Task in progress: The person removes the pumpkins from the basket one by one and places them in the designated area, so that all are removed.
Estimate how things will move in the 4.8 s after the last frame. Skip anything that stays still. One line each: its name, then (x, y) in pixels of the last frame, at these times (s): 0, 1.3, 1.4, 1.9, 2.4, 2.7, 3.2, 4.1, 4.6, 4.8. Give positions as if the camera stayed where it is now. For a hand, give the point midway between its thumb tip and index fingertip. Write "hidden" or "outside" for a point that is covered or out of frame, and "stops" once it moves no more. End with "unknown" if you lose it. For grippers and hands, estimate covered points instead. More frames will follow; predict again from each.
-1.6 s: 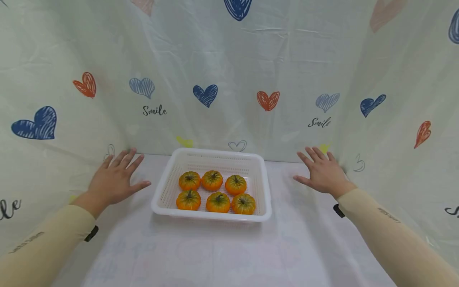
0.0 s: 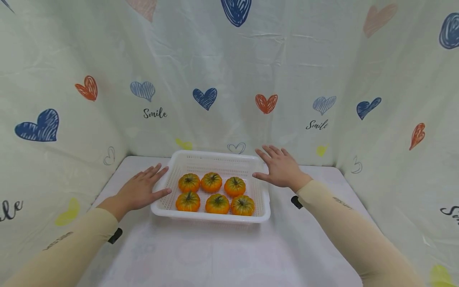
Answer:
small orange pumpkin: (211, 183) (211, 183) (211, 183) (211, 183) (211, 183) (211, 183) (211, 184) (220, 166) (254, 150) (268, 152)
right hand: (254, 163) (210, 166) (210, 167) (208, 176) (208, 182) (208, 183) (208, 184) (215, 167) (250, 151) (265, 151)

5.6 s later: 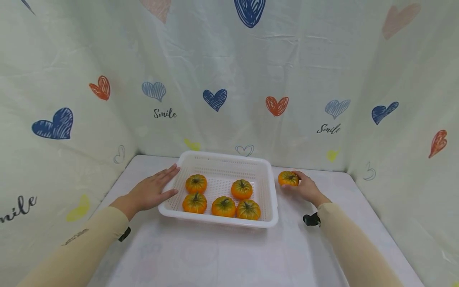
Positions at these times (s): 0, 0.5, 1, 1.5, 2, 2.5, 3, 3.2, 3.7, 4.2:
right hand: (287, 180) (283, 183) (283, 183) (283, 183) (283, 182) (293, 180) (283, 149) (262, 148) (234, 165) (229, 179)

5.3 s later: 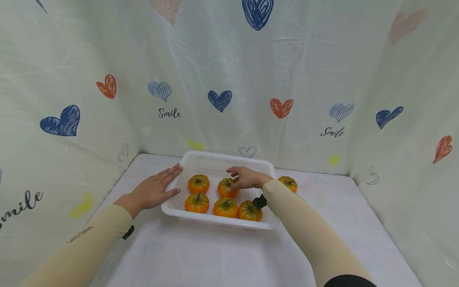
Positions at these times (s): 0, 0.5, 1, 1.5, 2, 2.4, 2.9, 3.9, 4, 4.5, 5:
small orange pumpkin: (228, 188) (228, 188) (227, 188) (227, 187) (230, 179) (233, 175) (236, 169) (258, 161) (262, 161) (282, 162) (301, 167)
right hand: (224, 183) (224, 186) (223, 188) (223, 187) (226, 180) (229, 175) (231, 169) (255, 160) (259, 160) (280, 161) (298, 166)

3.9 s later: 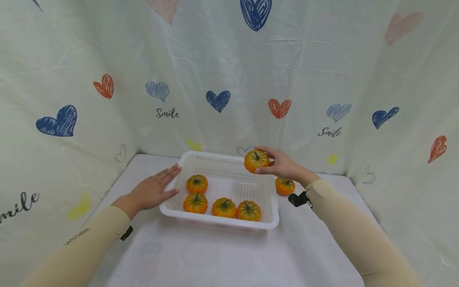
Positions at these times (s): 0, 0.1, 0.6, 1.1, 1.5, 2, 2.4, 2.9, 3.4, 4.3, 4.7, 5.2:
small orange pumpkin: (257, 161) (260, 161) (280, 162) (298, 167) (306, 172) (311, 178) (311, 182) (308, 186) stops
right hand: (253, 160) (257, 160) (278, 161) (296, 165) (305, 171) (309, 177) (309, 180) (308, 184) stops

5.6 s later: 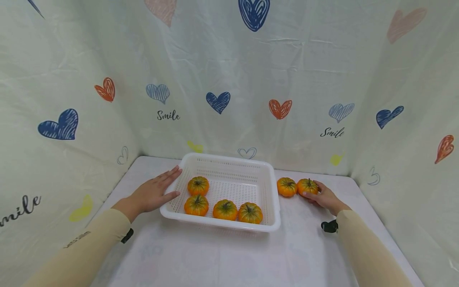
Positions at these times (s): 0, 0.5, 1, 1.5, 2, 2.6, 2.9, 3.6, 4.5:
right hand: (309, 189) (314, 189) (324, 166) (284, 145) (232, 154) (209, 163) (205, 169) (199, 180) (196, 185)

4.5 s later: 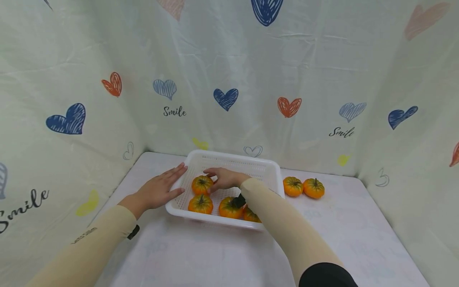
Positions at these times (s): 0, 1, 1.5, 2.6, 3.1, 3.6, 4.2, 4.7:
small orange pumpkin: (202, 185) (202, 186) (203, 187) (216, 176) (226, 171) (242, 165) (262, 162) (278, 162)
right hand: (202, 183) (200, 186) (200, 186) (210, 176) (220, 171) (236, 164) (257, 161) (273, 161)

